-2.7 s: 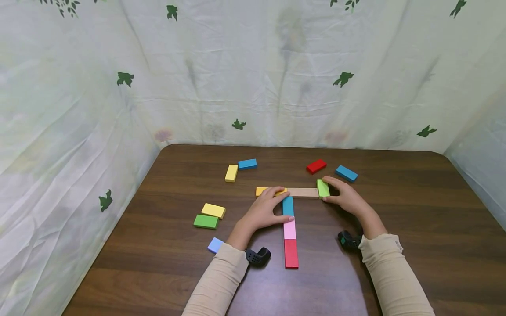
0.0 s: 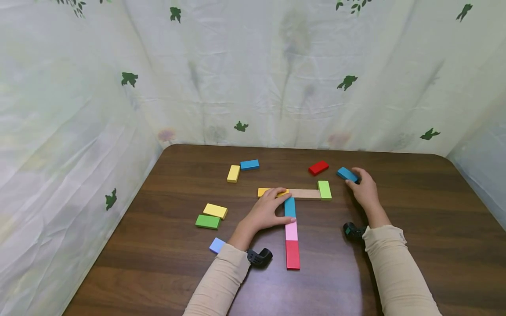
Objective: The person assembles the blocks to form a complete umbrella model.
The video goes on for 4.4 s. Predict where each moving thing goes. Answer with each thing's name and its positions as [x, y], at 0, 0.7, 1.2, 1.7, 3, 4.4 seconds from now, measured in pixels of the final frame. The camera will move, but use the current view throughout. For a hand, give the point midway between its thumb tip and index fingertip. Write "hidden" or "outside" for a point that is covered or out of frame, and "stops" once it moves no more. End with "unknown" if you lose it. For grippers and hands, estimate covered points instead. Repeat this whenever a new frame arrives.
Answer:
blue block: hidden [343, 174] [337, 174] [332, 174] [319, 172] [317, 174]

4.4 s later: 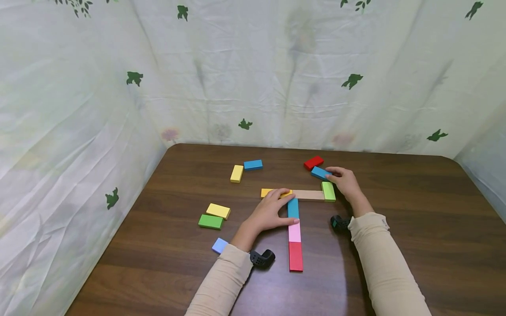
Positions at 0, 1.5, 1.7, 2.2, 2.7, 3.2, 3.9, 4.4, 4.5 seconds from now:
small dark red block: [314, 163] [314, 163] [314, 163] [314, 163] [314, 163] [308, 161] [302, 162] stops
right hand: [319, 172] [317, 173] [316, 173] [315, 166] [313, 162] [309, 163] [301, 163] stops

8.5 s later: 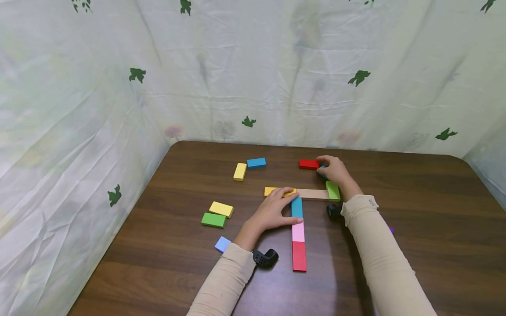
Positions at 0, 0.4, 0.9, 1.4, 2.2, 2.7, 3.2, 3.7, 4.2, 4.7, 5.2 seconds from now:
right hand: [309, 164] [309, 163] [308, 162] [309, 162] [319, 160] [322, 166] [321, 175] [319, 181] stops

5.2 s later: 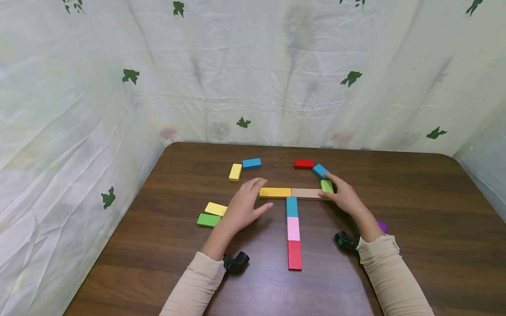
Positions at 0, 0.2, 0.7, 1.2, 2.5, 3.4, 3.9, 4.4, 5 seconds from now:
yellow block: [216, 209] [216, 209] [216, 209] [216, 209] [238, 201] [255, 192] stops
left hand: [262, 192] [249, 192] [225, 197] [214, 202] [232, 200] [248, 191] [248, 190] [246, 189] [245, 186]

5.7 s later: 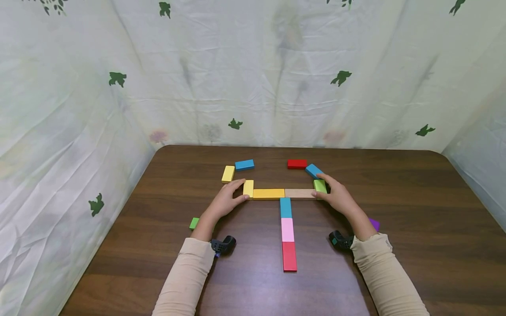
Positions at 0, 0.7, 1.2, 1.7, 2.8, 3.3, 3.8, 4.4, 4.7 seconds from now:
yellow block: [229, 174] [229, 174] [229, 174] [229, 174] [229, 174] [229, 174] [233, 173] [239, 175] [240, 175]

